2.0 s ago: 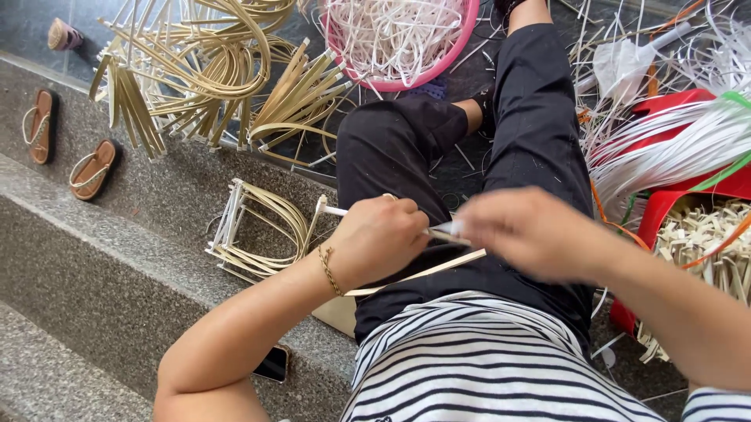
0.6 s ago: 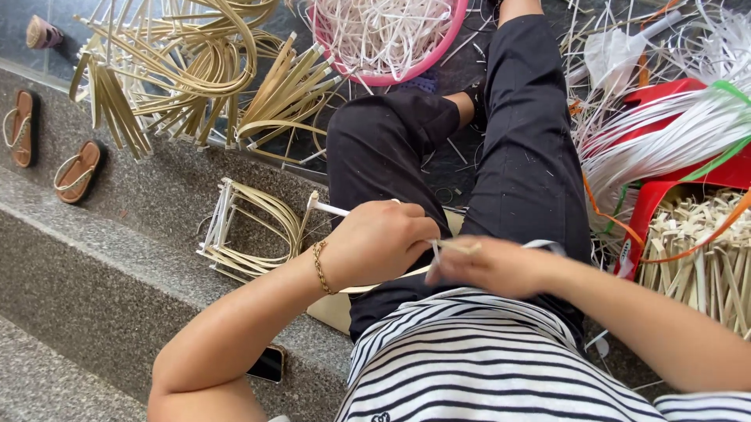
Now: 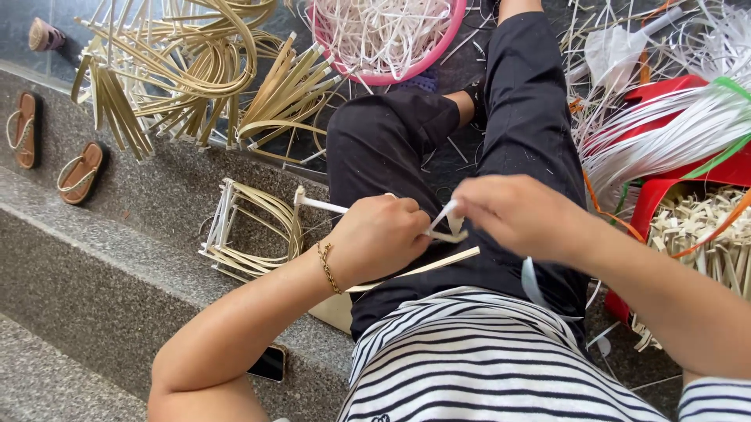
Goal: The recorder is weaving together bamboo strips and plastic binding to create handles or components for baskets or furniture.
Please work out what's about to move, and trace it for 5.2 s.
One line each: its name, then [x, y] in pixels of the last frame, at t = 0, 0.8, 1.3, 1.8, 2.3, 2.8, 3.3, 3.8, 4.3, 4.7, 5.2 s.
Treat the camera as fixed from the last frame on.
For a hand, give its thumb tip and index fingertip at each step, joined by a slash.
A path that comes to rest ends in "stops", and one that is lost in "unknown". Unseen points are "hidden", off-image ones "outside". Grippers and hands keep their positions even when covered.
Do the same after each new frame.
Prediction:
bent bamboo handle with white crossbar: [358, 272] [362, 270] [353, 270] [355, 271] [356, 273] [356, 272] [369, 268] [358, 259] [373, 206] [356, 267] [344, 255]
white plastic binding strip: [447, 212] [445, 217] [433, 246] [438, 252] [447, 202] [430, 82] [385, 139] [348, 165] [323, 195] [389, 148] [440, 141]
left hand: [428, 238]/[413, 236] [427, 245]/[413, 245] [423, 237]/[411, 235] [431, 244]/[428, 240] [430, 243]/[426, 235] [412, 169]/[414, 164] [425, 205]/[434, 195] [441, 214]/[435, 191] [408, 238]/[416, 228] [421, 201]/[429, 207] [449, 212]/[437, 201]
right hand: [460, 221]/[454, 221] [457, 224]/[456, 231] [459, 264]/[445, 264] [449, 270]/[439, 276] [453, 210]/[453, 209] [459, 238]/[453, 218] [436, 215]/[422, 206] [438, 225]/[423, 199] [419, 220]/[404, 187] [429, 233]/[422, 247] [443, 189]/[447, 184]

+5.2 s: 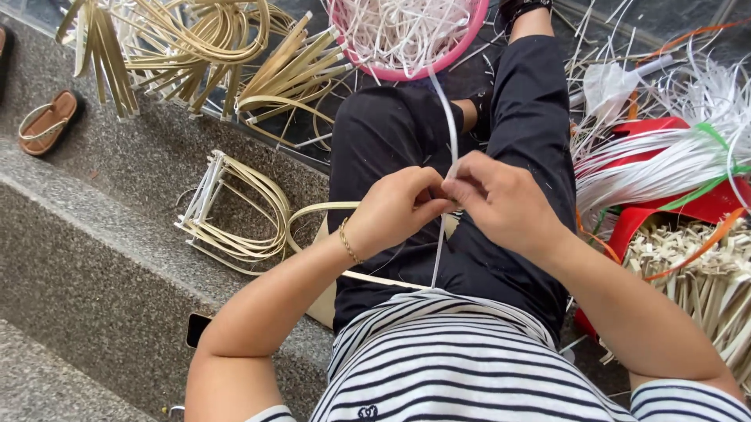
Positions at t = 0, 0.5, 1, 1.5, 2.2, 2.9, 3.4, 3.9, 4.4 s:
white plastic binding strip: [453, 135] [458, 125] [493, 245] [435, 257] [465, 300] [485, 141] [457, 282] [489, 119] [441, 160]
left hand: [450, 207]/[439, 196] [433, 218]/[445, 202] [431, 207]/[437, 198] [439, 206]/[441, 200] [453, 218]/[449, 204] [445, 214]/[445, 210] [450, 205]/[440, 199] [450, 216]/[443, 206] [451, 216]/[443, 204]
right hand: [450, 183]/[453, 179] [453, 166]/[453, 173] [439, 249]/[440, 241] [469, 202]/[461, 207] [479, 256]/[464, 241] [467, 203]/[466, 202] [468, 247]/[459, 231] [479, 146]/[459, 135] [471, 162]/[461, 145]

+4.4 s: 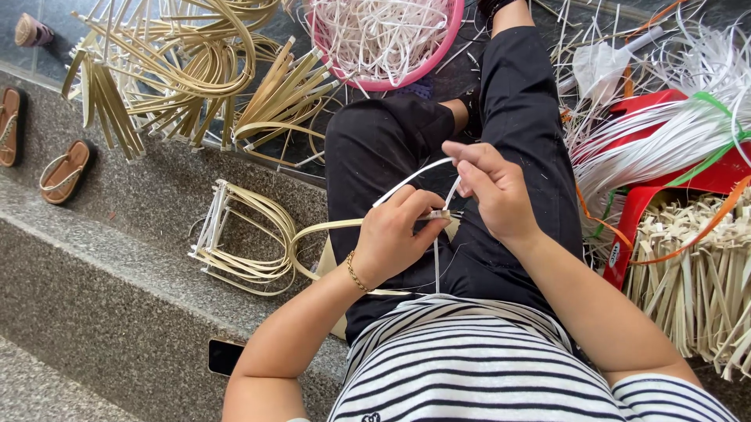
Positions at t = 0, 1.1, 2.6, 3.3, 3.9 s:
bent bamboo handle with white crossbar: [340, 253] [339, 256] [416, 149] [480, 114] [505, 112]
white plastic binding strip: [434, 165] [446, 195] [425, 106] [494, 42] [500, 67]
green-handled scissors: hidden hidden [554, 385] [537, 372] [655, 365]
left hand: [448, 221]/[439, 210] [445, 221]/[436, 213] [352, 68]/[364, 63] [400, 60]/[400, 50] [415, 120]/[418, 98]
right hand: [464, 164]/[453, 148] [440, 192]/[434, 195] [563, 353]/[573, 343] [526, 374]/[550, 341] [616, 348]/[642, 318]

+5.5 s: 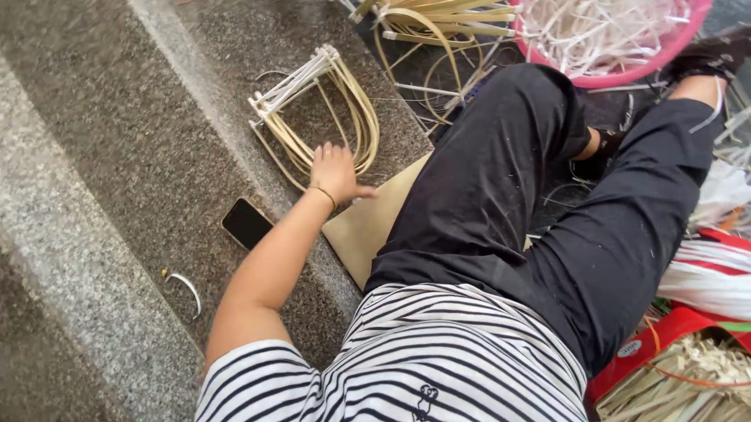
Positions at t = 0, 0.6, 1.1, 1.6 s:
bunch of bamboo handles with white crossbars: [317, 120] [295, 114] [265, 33] outside
left hand: [369, 187]/[340, 152] [347, 162]/[341, 151] outside outside
right hand: [566, 410]/[578, 399] [542, 396]/[548, 397] [601, 339]/[611, 327] [648, 228]/[647, 218]

